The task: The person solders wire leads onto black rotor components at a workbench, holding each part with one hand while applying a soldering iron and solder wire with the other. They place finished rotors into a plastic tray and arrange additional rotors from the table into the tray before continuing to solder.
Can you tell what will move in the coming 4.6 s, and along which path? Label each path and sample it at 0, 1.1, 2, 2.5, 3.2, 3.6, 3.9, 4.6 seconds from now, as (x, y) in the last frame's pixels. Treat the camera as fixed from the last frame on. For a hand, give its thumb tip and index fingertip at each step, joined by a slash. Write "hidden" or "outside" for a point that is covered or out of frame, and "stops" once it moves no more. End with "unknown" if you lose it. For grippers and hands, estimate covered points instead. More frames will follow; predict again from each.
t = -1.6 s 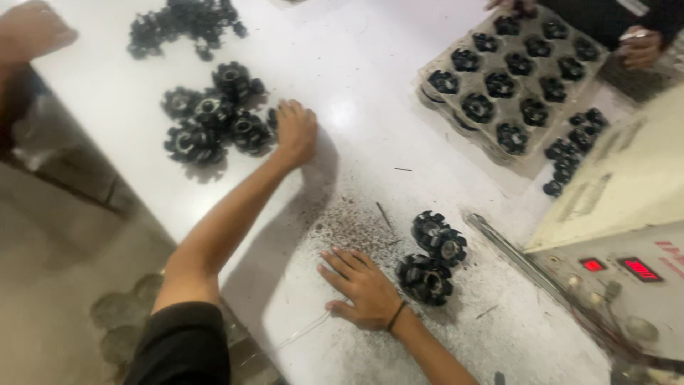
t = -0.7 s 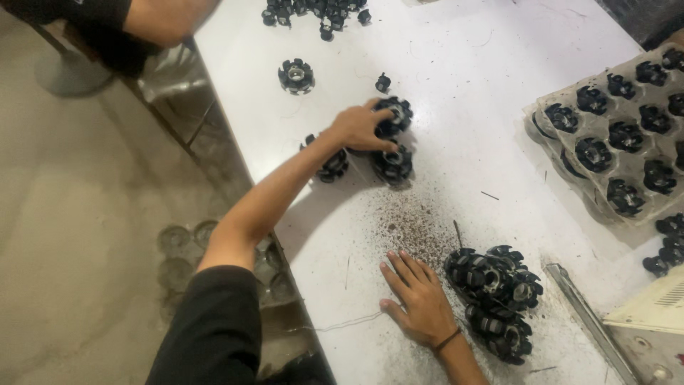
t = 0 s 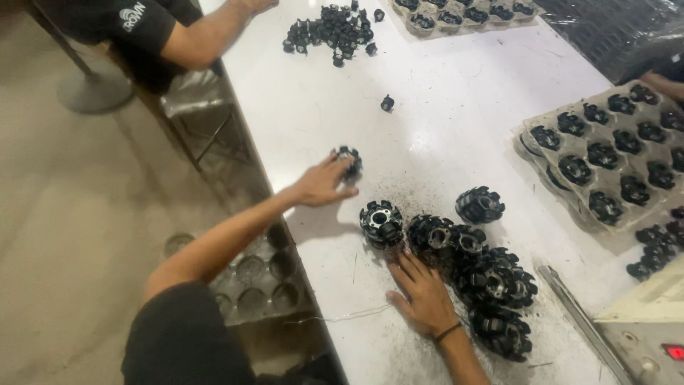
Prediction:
black rotor: hidden (446, 258) outside outside outside stops
black rotor: hidden (513, 341) (513, 341) (513, 341) (513, 341) outside outside outside
black rotor: (345, 164) (424, 231) stops
left hand: (359, 189)/(355, 163) (458, 281)/(456, 252) outside outside outside/(562, 368) outside outside (477, 341)/(491, 321)
right hand: (390, 295)/(394, 266) outside outside outside outside outside outside outside

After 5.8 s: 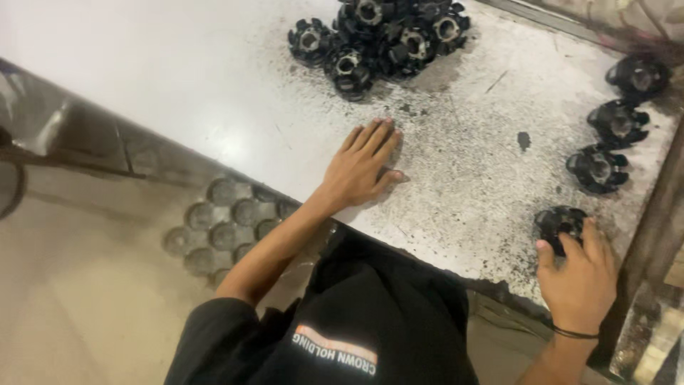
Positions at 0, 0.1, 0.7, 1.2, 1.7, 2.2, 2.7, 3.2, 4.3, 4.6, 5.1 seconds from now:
black rotor: (562, 228) (570, 230) (601, 236) (564, 226) stops
thin solder wire: hidden hidden hidden hidden hidden hidden hidden (224, 245) (431, 278) (332, 233) (488, 291)
left hand: (399, 177)/(397, 134) (404, 174)/(401, 131) (292, 242)/(287, 240) (327, 234)/(319, 232) (338, 218)/(333, 218) (306, 233)/(311, 235) (260, 229)/(272, 232) (207, 256)/(222, 250) (345, 262)/(351, 254) (336, 212)/(337, 218) (463, 304)/(456, 301)
right hand: (541, 242)/(564, 242) (550, 249)/(572, 246) (584, 233)/(611, 218) (359, 245)/(355, 187) (364, 255)/(358, 200) (337, 224)/(329, 172) (342, 218)/(345, 180) (355, 212)/(359, 173) (494, 289)/(493, 278) (536, 325)/(525, 308) (532, 314)/(539, 304)

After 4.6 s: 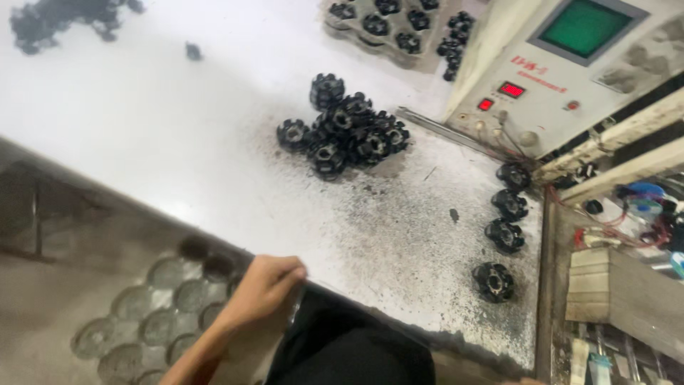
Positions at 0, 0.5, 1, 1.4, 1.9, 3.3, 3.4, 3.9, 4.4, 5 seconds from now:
black rotor: (504, 235) (504, 235) (504, 235) (504, 235) (504, 235) (504, 235) (504, 235) (507, 241) (517, 241) (517, 241)
thin solder wire: (296, 308) (445, 351) outside outside outside (404, 365) stops
left hand: (312, 278)/(312, 285) (429, 360)/(422, 359) outside (453, 357)/(462, 365) (451, 382)/(450, 375) (474, 373)/(494, 359) (470, 335)/(478, 315) (489, 257)/(500, 242) (492, 224)/(502, 210) (382, 149)/(381, 137)
right hand: (487, 383)/(476, 368) (484, 362)/(488, 351) outside outside outside (453, 362)/(459, 364) (470, 380)/(475, 381) (470, 293)/(489, 289) (474, 294)/(489, 297) (476, 298)/(491, 289)

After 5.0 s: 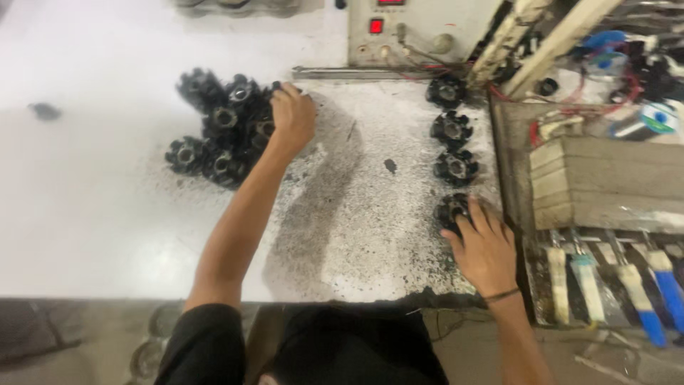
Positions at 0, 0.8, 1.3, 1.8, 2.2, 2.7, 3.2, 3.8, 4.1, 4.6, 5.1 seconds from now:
black rotor: (284, 101) (462, 266) (463, 263) stops
black rotor: (264, 129) (264, 129) (264, 129) (328, 150) (392, 132) (410, 103) (405, 94) stops
black rotor: hidden (344, 153) (363, 164) (394, 136) (404, 187) (411, 141) (411, 134) (412, 130) (412, 135) (411, 132) (408, 129)
black rotor: hidden hidden hidden (269, 138) (269, 138) (269, 138) (269, 138) (367, 187) (397, 188) (405, 169) (407, 168)
black rotor: hidden hidden hidden hidden hidden hidden hidden (275, 143) (275, 143) (275, 143) (341, 191)
left hand: (303, 113)/(297, 101) (443, 235)/(456, 209) (361, 178)/(358, 155) (342, 182)/(336, 158) (381, 159)/(386, 131) (407, 121)/(410, 104) (384, 121)/(387, 89) (378, 202)/(376, 162) (398, 169)/(394, 156) (398, 155)/(405, 127) (361, 214)/(345, 170)
right hand: (444, 236)/(459, 218) (444, 290)/(461, 271) (405, 230)/(415, 206) (393, 162)/(405, 148) (398, 216)/(410, 192) (406, 167)/(418, 154) (407, 163)/(416, 142) (407, 153)/(417, 142) (402, 223)/(411, 193) (417, 200)/(420, 184) (405, 193)/(415, 176)

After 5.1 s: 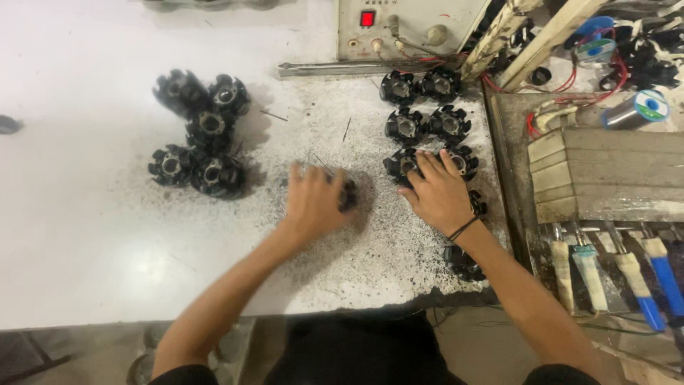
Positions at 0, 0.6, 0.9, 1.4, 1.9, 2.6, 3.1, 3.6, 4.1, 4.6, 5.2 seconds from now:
black rotor: (338, 192) (413, 215) (412, 205) (414, 194) (410, 203) (418, 208) stops
black rotor: (216, 174) (216, 174) (216, 174) (297, 194) (421, 252) (420, 257) stops
black rotor: hidden hidden hidden hidden (295, 199) (295, 199) (307, 197) (352, 142) (360, 170) (364, 132) (365, 130)
black rotor: (211, 127) (211, 127) (211, 127) (211, 127) (211, 127) (211, 127) (211, 127) (276, 146) (358, 119) (356, 90) (355, 87)
black rotor: (228, 94) (228, 94) (228, 94) (228, 94) (228, 94) (228, 94) (228, 94) (228, 94) (228, 94) (228, 94) (280, 142)
left hand: (358, 214)/(339, 169) (405, 192)/(410, 171) (303, 167)/(283, 138) (318, 216)/(320, 195) (408, 233)/(417, 206) (419, 233)/(417, 216) (322, 213)/(307, 169) (291, 171)/(283, 154) (356, 143)/(360, 121) (339, 112)/(335, 81) (287, 170)/(283, 144)
right hand: (401, 190)/(411, 171) (404, 239)/(417, 218) (410, 242)/(422, 213) (412, 215)/(425, 200) (423, 276)/(430, 250) (409, 281)/(423, 264) (367, 249)/(369, 218) (358, 167)/(364, 143) (363, 198)/(372, 180) (370, 169)/(375, 143) (364, 156)/(376, 140)

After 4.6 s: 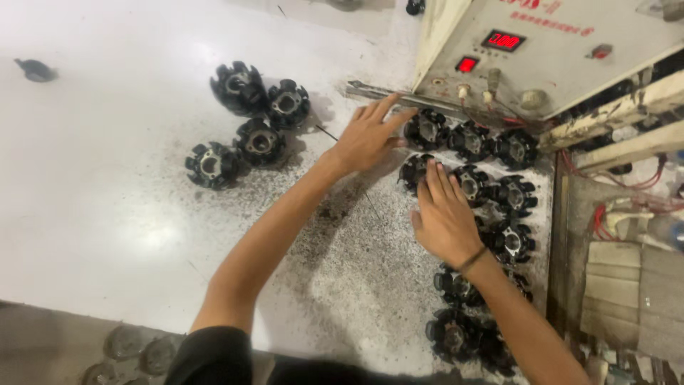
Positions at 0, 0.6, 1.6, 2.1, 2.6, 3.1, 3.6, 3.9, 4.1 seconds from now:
black rotor: (286, 103) (332, 165) (416, 213) (418, 210) stops
black rotor: hidden hidden (394, 286) (404, 262) stops
black rotor: (260, 143) (260, 143) (260, 143) (260, 143) (293, 184) (366, 296) (401, 313) stops
black rotor: hidden hidden hidden hidden hidden (321, 241) (325, 240) (348, 266) (353, 228)
left hand: (397, 141)/(403, 109) (328, 188)/(330, 160) (388, 299)/(381, 268) (403, 227)/(415, 203) (301, 198)/(292, 174) (348, 315)/(364, 285) (359, 263)/(354, 233) (325, 249)/(322, 224) (253, 170)/(221, 150)
right hand: (414, 211)/(426, 184) (410, 193)/(426, 178) (401, 236)/(417, 220) (389, 279)/(405, 256) (392, 281)/(411, 251) (405, 276)/(409, 252) (385, 333)/(398, 301) (355, 292)/(359, 259) (352, 249)/(360, 226)

